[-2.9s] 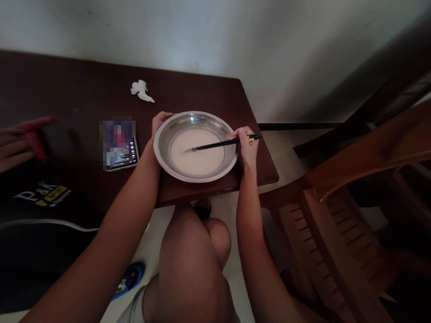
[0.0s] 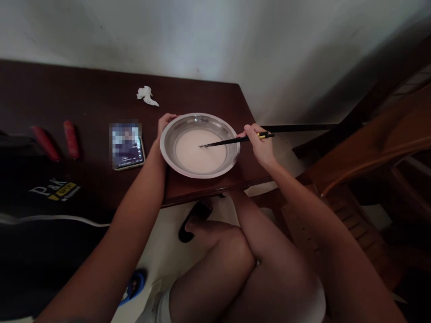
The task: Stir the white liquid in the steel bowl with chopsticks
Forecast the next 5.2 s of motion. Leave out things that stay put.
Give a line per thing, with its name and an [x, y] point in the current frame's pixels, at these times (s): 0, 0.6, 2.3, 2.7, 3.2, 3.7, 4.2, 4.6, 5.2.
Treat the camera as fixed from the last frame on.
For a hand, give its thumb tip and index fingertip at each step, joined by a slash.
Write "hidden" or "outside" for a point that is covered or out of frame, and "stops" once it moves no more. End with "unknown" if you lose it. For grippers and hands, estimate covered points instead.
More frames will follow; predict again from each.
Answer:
pair of black chopsticks with gold bands: [237, 140] [232, 152] [237, 158] [236, 161] [227, 159] [241, 161] [236, 166] [232, 166] [238, 163]
right hand: [245, 125]/[238, 139] [242, 137]/[233, 150] [252, 142]/[241, 159] [252, 146]/[238, 160] [243, 147]/[235, 162] [250, 150]/[242, 163] [247, 151]/[239, 166] [243, 152]/[235, 166] [247, 151]/[238, 165]

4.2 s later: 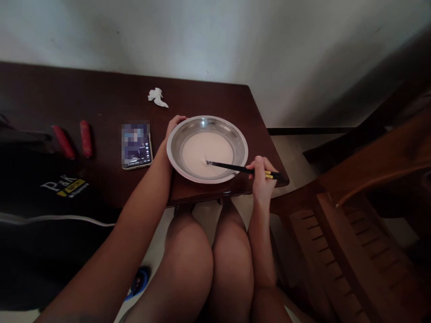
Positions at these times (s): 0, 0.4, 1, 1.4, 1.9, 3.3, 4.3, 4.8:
pair of black chopsticks with gold bands: [242, 170] [238, 169] [245, 166] [241, 170] [235, 165] [232, 166] [245, 169] [235, 170]
right hand: [255, 154]/[245, 169] [250, 155]/[242, 169] [254, 155]/[245, 169] [251, 156]/[243, 170] [248, 156]/[242, 169] [244, 157]/[240, 170] [254, 156]/[247, 171] [248, 157]/[242, 171]

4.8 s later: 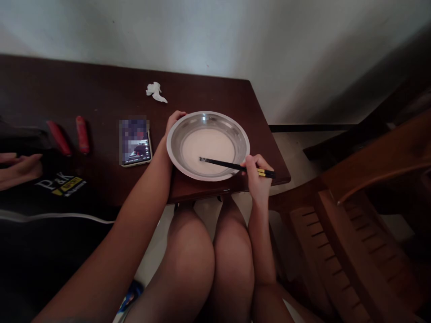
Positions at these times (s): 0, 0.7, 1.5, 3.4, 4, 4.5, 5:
pair of black chopsticks with gold bands: [237, 167] [239, 167] [238, 165] [247, 164] [242, 162] [245, 167] [237, 162]

